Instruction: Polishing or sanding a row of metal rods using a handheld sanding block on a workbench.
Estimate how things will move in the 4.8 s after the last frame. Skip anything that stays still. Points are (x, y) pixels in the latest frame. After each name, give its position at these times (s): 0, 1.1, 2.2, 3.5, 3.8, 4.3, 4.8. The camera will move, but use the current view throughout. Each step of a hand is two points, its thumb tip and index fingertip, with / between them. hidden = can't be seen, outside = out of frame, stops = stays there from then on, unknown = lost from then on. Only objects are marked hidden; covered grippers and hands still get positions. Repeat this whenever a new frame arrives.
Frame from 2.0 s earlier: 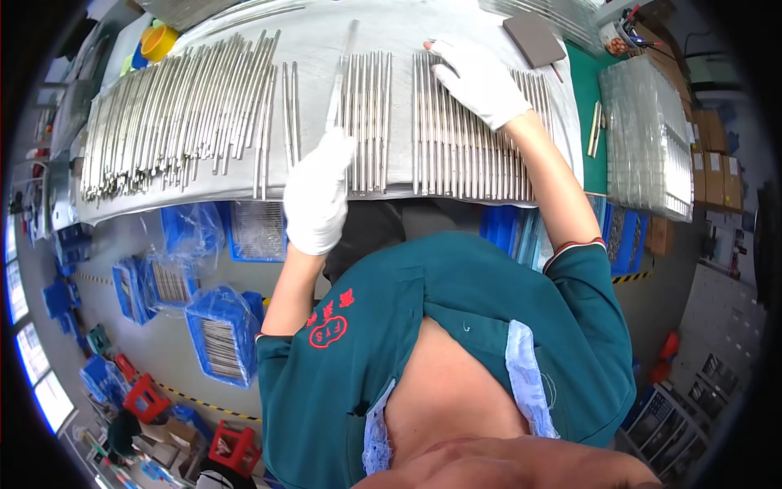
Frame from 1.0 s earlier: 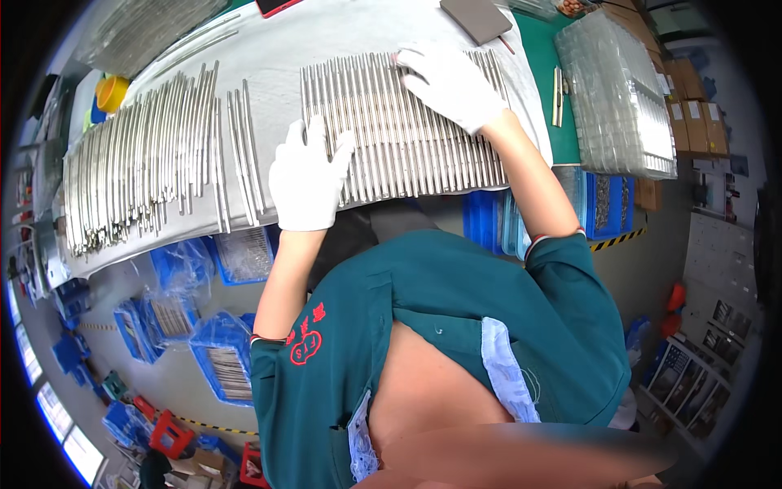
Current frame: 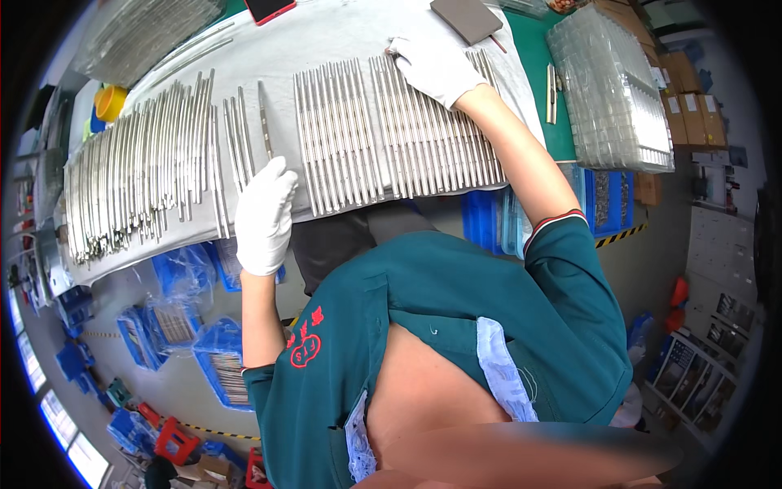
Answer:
single metal rod: hidden (292, 117) (254, 154) stops
pair of metal rods: hidden hidden hidden hidden (429, 130) (429, 133) (350, 107)
left hand: (290, 190)/(289, 175) (318, 182)/(325, 169) (353, 149)/(316, 129) (375, 167)/(367, 141) (408, 194)/(405, 160) (421, 196)/(427, 181) (355, 188)/(358, 179)
right hand: (400, 55)/(392, 52) (453, 80)/(443, 62) (437, 138)/(437, 96) (434, 190)/(434, 206) (443, 196)/(437, 210) (438, 199)/(438, 217) (374, 179)/(383, 201)

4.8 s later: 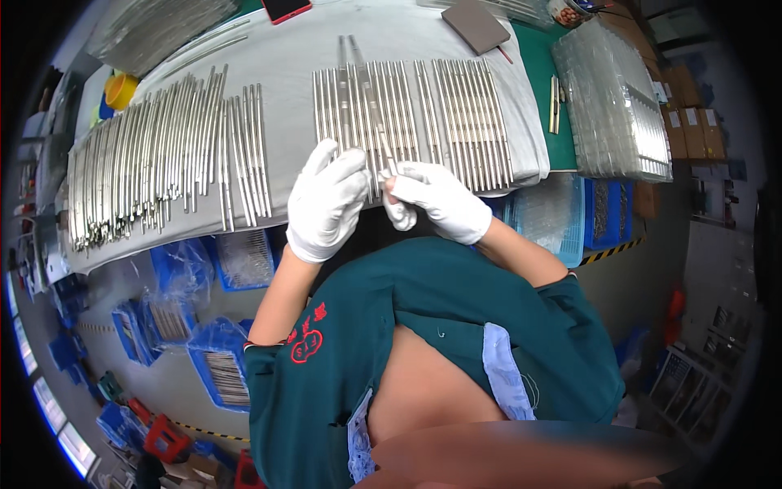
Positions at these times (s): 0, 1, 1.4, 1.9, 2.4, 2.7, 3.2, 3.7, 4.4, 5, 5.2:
row of metal rods: (413, 126) (413, 126) (413, 126) (413, 126) (413, 126) (413, 126) (413, 126) (413, 126) (413, 128) (400, 126) (396, 127)
pair of metal rods: (362, 108) (266, 149) (266, 149) (266, 149) (266, 149) (266, 149) (266, 149) (266, 149) hidden hidden hidden
small bunch of metal rods: hidden hidden hidden hidden (454, 131) (461, 132) (472, 131) (451, 92) (285, 138) (263, 133) (269, 132)
left hand: (363, 188)/(367, 178) (324, 150)/(308, 131) (328, 152)/(311, 132) (432, 187)/(449, 163) (442, 190)/(472, 170) (452, 189)/(466, 180) (465, 189)/(495, 175) (434, 139)/(449, 127) (298, 193)/(298, 179) (270, 170)/(270, 147) (280, 177)/(283, 155)
right hand: (383, 179)/(390, 202) (469, 197)/(465, 207) (451, 192)/(445, 203) (461, 201)/(456, 209) (467, 189)/(465, 200) (475, 194)/(466, 205) (483, 193)/(478, 201) (501, 183)/(487, 215) (473, 148)/(468, 103) (313, 185)/(292, 158) (318, 161)/(314, 140)

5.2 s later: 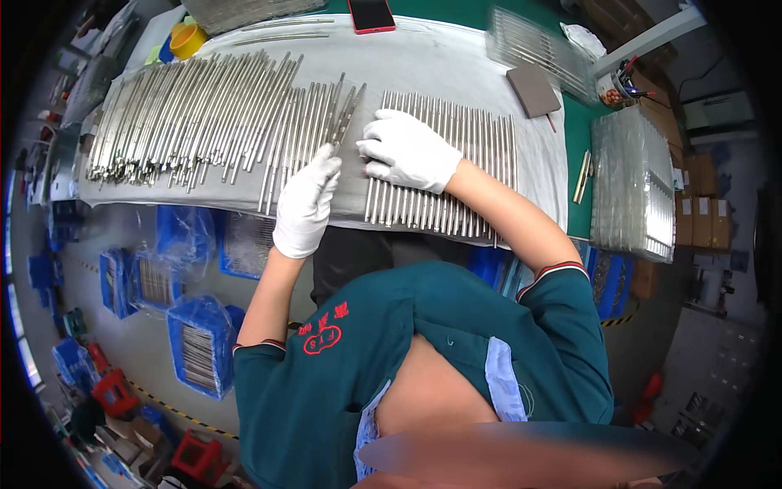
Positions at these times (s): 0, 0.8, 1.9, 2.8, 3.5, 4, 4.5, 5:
row of metal rods: (444, 164) (462, 170) stops
left hand: (326, 177)/(337, 158) (340, 166)/(353, 141) (425, 197)/(416, 160) (429, 235)/(425, 180) (424, 235)/(421, 180) (420, 242)/(416, 183) (439, 243)/(432, 182) (444, 237)/(435, 182)
right hand: (363, 173)/(365, 153) (397, 171)/(397, 156) (477, 140)/(471, 108) (473, 55)/(448, 68) (514, 97)/(499, 100) (471, 222)/(481, 160) (478, 257)/(491, 194) (451, 241)/(469, 178)

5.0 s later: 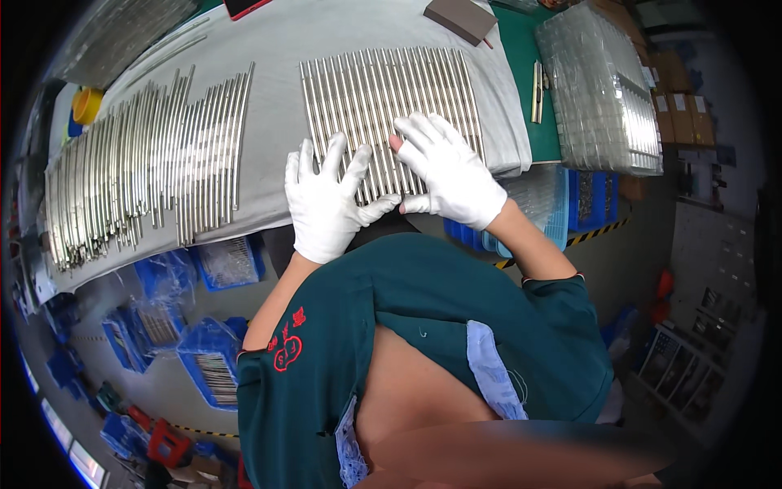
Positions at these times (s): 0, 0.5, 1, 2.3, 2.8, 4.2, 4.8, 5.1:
dark gray sanding block: (461, 18) (460, 14) (443, 126) (368, 121) (441, 100) (411, 78) (480, 120) (431, 112)
row of metal rods: (393, 122) (395, 122) (395, 122) (395, 122) (392, 125) (376, 129) stops
left hand: (393, 199)/(363, 145) (330, 181)/(294, 149) (344, 174)/(304, 135) (352, 171)/(314, 132) (389, 156)/(370, 109) (246, 127)/(275, 92) (242, 129)/(270, 97) (246, 126)/(269, 95)
right hand: (400, 202)/(401, 127) (463, 37)/(472, 5) (461, 159)/(437, 121) (400, 148)/(372, 119) (454, 129)/(437, 98) (429, 113)/(411, 77) (490, 145)/(472, 108) (450, 141)/(432, 114)

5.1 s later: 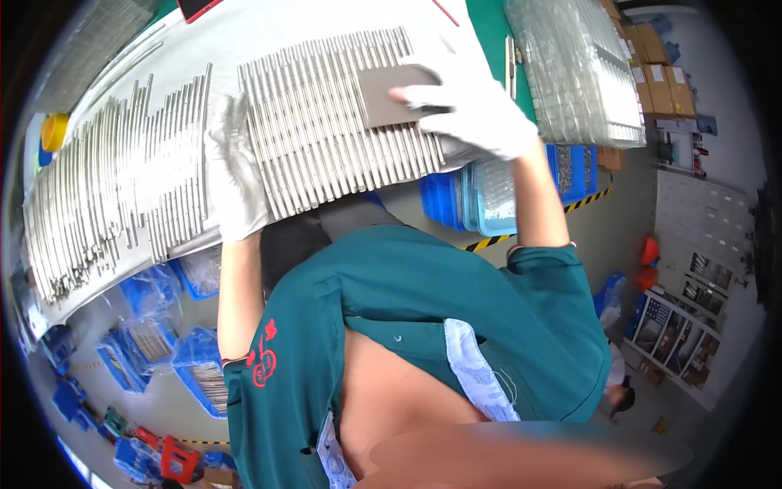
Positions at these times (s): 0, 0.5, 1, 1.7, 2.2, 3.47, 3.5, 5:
dark gray sanding block: (400, 95) (376, 73) (443, 77) (434, 96) (423, 96) (392, 97) (406, 94) (519, 61)
row of metal rods: (338, 120) (339, 119) (356, 114) (359, 112) (372, 112) stops
left hand: (205, 131)/(229, 95) (284, 134)/(259, 104) (355, 146)/(327, 98) (349, 152)/(316, 104) unknown
right hand: (422, 124)/(400, 97) (392, 103)/(372, 75) (460, 107)/(443, 73) (444, 126)/(425, 93) (434, 122)/(413, 93) (396, 134)/(373, 106) (410, 131)/(385, 102) (506, 78)/(524, 51)

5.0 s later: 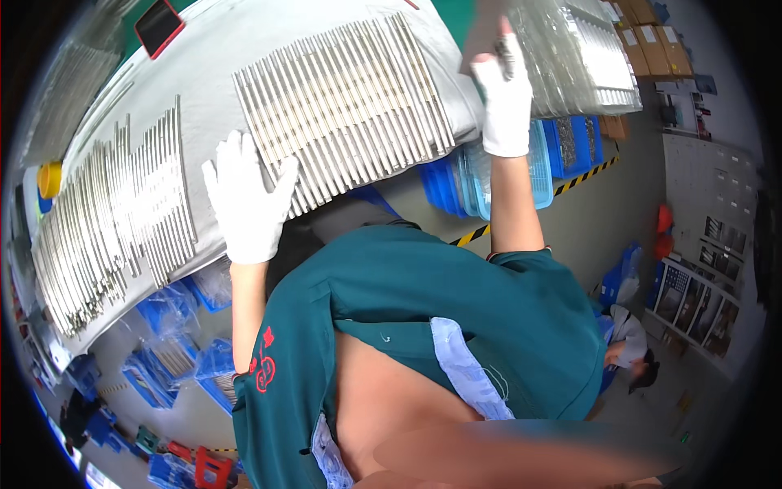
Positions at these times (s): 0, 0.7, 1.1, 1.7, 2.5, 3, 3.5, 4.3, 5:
dark gray sanding block: (484, 34) (432, 23) (413, 54) (407, 72) (427, 76) (414, 89) (352, 99) (403, 60) (382, 93)
row of metal rods: (343, 112) (343, 112) (343, 112) (342, 113) (307, 127) (311, 128) (309, 128) (329, 117) (334, 118)
right hand: (471, 55)/(489, 23) (433, 52)/(452, 4) (426, 86)/(411, 52) (426, 98)/(402, 72) (446, 104)/(427, 75) (436, 111)/(410, 88) (381, 119)/(354, 101) (434, 89)/(411, 64) (402, 117)/(372, 97)

